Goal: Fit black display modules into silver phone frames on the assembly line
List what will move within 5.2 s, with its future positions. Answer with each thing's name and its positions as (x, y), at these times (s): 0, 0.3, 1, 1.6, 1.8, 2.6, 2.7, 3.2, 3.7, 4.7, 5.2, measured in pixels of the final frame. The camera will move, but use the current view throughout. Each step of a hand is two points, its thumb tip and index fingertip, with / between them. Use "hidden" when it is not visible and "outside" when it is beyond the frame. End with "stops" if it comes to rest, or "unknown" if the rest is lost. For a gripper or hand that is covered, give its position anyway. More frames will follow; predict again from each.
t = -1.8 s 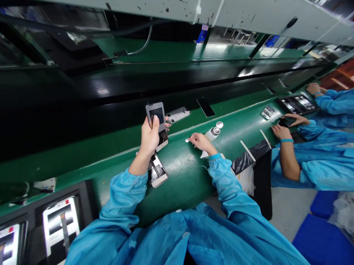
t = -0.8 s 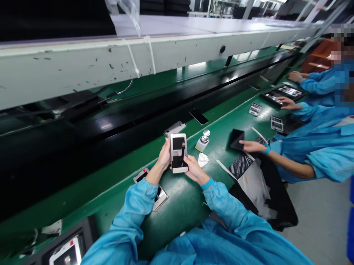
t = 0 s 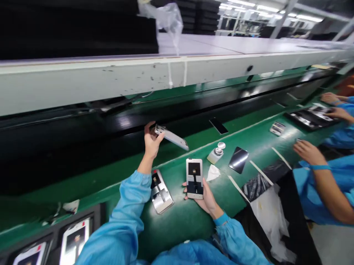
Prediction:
black display module: (194, 179) (198, 177) (193, 174) (186, 169) (176, 171) (159, 171) (158, 170) (159, 163) (164, 180) (172, 188) (150, 174)
silver phone frame: (171, 137) (146, 189) (146, 177) (143, 167) (147, 168) (156, 171) (155, 171) (159, 165) (168, 179) (174, 187) (154, 172)
left hand: (166, 131)/(157, 123) (106, 177)/(140, 141) (106, 174)/(136, 139) (109, 164)/(126, 139) (118, 167)/(130, 142) (147, 175)/(147, 150) (148, 177)/(147, 151) (148, 171)/(148, 146) (142, 156)/(168, 151) (169, 163)/(183, 164) (121, 145)/(142, 146)

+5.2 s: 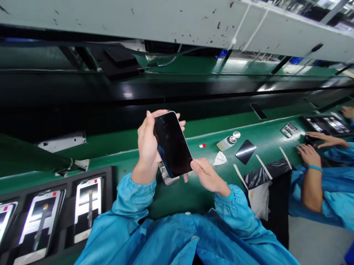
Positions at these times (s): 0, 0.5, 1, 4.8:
black display module: (173, 144) (173, 142) (168, 134) (220, 114)
silver phone frame: (173, 144) (173, 142) (168, 134) (220, 114)
black display module: (246, 152) (246, 152) (246, 152) (266, 155)
left hand: (149, 106)/(167, 115) (150, 108)/(160, 112) (128, 110)/(153, 110) (186, 127)/(188, 125)
right hand: (190, 162)/(192, 179) (184, 166)/(189, 181) (171, 166)/(171, 177) (263, 154)/(255, 157)

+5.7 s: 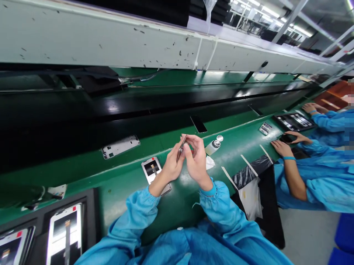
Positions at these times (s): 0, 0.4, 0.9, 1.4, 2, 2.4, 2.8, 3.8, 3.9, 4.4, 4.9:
black display module: (181, 148) (186, 148) (157, 137) (182, 152) (189, 160) (189, 157) (190, 160) (201, 156) (204, 154) (200, 150) (185, 157)
silver phone frame: (121, 146) (121, 146) (121, 146) (121, 146) (142, 140) (142, 130) (145, 170) (142, 192) (143, 193) (151, 156) (145, 150)
left hand: (186, 153)/(189, 144) (182, 149)/(185, 140) (160, 133)/(165, 138) (177, 143)/(189, 149) (136, 141)/(133, 138) (133, 130)/(118, 119) (122, 147)/(150, 122) (123, 168)/(156, 150) (123, 174)/(157, 156) (139, 136)/(153, 125) (129, 138)/(141, 124)
right hand: (184, 144)/(186, 137) (200, 142)/(199, 146) (190, 149)/(195, 153) (184, 157)/(181, 163) (194, 158)/(181, 162) (195, 152)/(181, 158) (198, 159)/(184, 163) (206, 158)/(193, 158) (211, 158)/(196, 156) (198, 186)/(196, 153) (191, 185)/(186, 156)

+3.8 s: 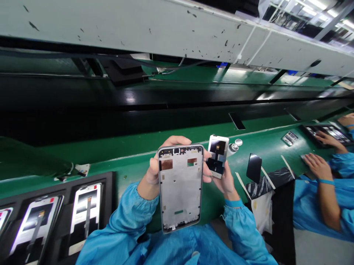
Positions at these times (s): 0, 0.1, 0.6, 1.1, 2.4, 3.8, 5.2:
black display module: (217, 156) (220, 155) (223, 151) (205, 156) (190, 146) (204, 171) (180, 148)
silver phone frame: (181, 188) (181, 188) (184, 149) (175, 143) (189, 146) (225, 163) (176, 145)
left hand: (150, 157)/(180, 144) (150, 164)/(181, 150) (165, 127)/(176, 118) (156, 128)/(165, 115) (184, 147)/(183, 129) (204, 145)/(210, 151) (167, 119)/(173, 116)
right hand: (222, 159)/(207, 157) (228, 160)/(211, 156) (216, 187)/(217, 153) (208, 185)/(207, 155) (186, 171)/(191, 142) (214, 145)/(202, 161) (198, 175)/(202, 193)

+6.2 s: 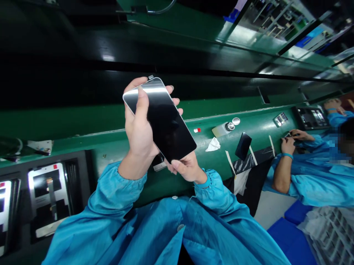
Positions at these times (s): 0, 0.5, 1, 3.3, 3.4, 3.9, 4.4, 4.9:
black display module: (161, 121) (171, 142) (168, 146) (199, 97) (204, 98) stops
silver phone frame: (161, 121) (171, 142) (168, 146) (199, 97) (204, 98) stops
black display module: (243, 146) (243, 146) (243, 146) (246, 141) (254, 142) (195, 124) (192, 127) (203, 135)
left hand: (142, 82)/(148, 80) (151, 106)/(160, 102) (116, 87)/(167, 98) (185, 82)/(181, 85) (187, 88)/(182, 88) (206, 126)/(196, 110) (202, 125)/(202, 123) (205, 143)/(207, 134)
right hand: (174, 161)/(175, 174) (165, 181)/(167, 189) (190, 171)/(190, 183) (240, 135)/(240, 140) (249, 135)/(248, 146) (195, 148)/(187, 134) (205, 127)/(201, 122) (213, 129)/(209, 128)

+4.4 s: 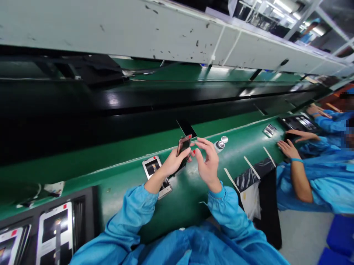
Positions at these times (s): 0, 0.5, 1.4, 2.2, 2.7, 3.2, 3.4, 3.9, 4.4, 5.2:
black display module: (183, 152) (192, 157) (192, 159) (188, 152) (181, 140) (195, 149) (209, 157) (220, 185) (199, 168) (178, 154)
black display module: hidden hidden (250, 154) (250, 154) (234, 153) (228, 156) (232, 157) (234, 163) (214, 157) (207, 147)
left hand: (193, 148)/(195, 147) (200, 164)/(201, 155) (192, 165)/(194, 159) (194, 159)/(193, 154) (179, 144)/(178, 142) (192, 151)/(190, 146) (202, 165)/(202, 156) (206, 193)/(216, 181) (194, 173)/(198, 161) (181, 140)/(185, 140)
right hand: (197, 150)/(193, 146) (204, 150)/(202, 150) (205, 153)/(202, 157) (213, 152)/(216, 153) (238, 146)/(241, 148) (237, 150)/(236, 152) (239, 155)/(238, 152) (241, 165)/(241, 166) (222, 151)/(209, 157) (199, 148)/(197, 148)

